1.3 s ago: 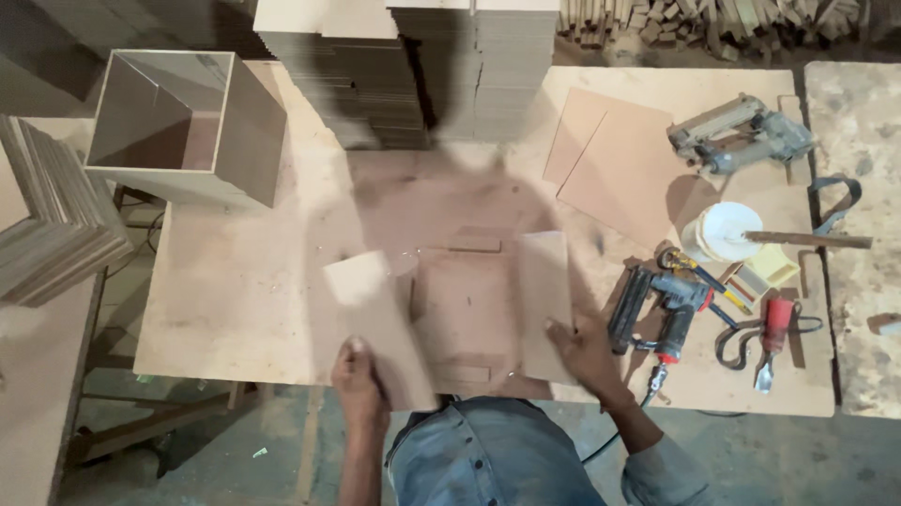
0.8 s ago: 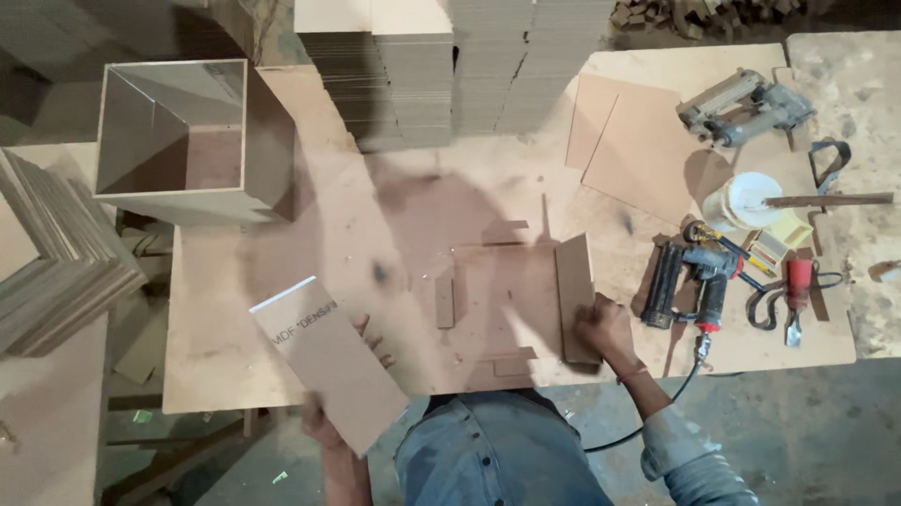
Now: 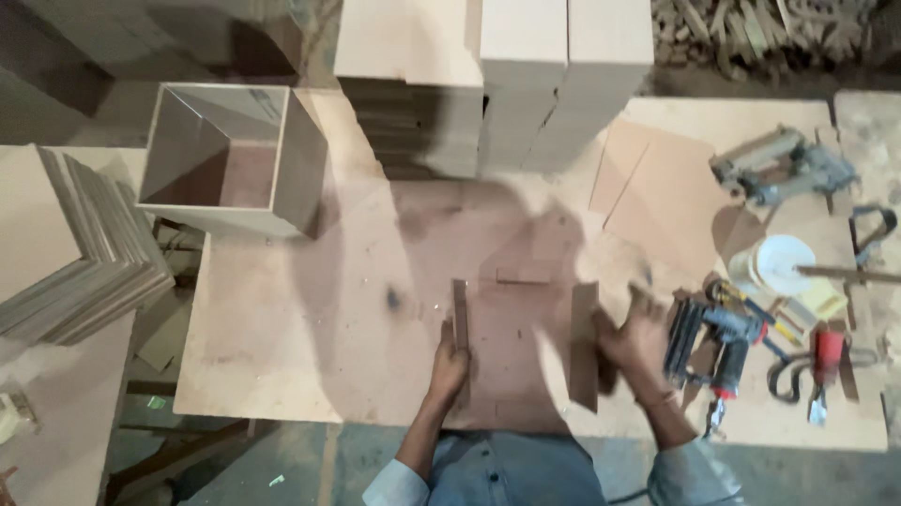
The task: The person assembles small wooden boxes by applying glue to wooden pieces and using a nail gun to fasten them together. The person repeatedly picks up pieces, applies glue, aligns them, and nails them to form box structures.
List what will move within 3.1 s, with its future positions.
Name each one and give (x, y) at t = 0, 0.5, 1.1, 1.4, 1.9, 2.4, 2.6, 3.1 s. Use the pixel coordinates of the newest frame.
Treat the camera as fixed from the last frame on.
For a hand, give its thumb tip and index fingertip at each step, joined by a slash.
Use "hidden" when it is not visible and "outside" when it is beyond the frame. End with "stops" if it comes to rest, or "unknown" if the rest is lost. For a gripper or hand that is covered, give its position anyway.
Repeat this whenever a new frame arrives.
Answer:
pale rectangular MDF panel: (524, 28) outside (561, 123) (560, 265) (557, 291) (499, 280) (500, 286) (519, 292)
pale rectangular MDF panel: hidden hidden (543, 100) (568, 285) (385, 324) (369, 345) stops
left hand: (463, 348)/(452, 309) (462, 336)/(456, 294) (471, 318)/(453, 290) (475, 306)/(437, 281) (417, 343)/(362, 309) (474, 300)/(457, 252) (465, 304)/(459, 255) (463, 308)/(461, 265)
right hand: (598, 308)/(632, 279) outside (558, 198)/(607, 138) (591, 316)/(568, 281) (570, 296)/(558, 266) (535, 288)/(524, 272) (532, 294)/(522, 278) (576, 293)/(600, 263)

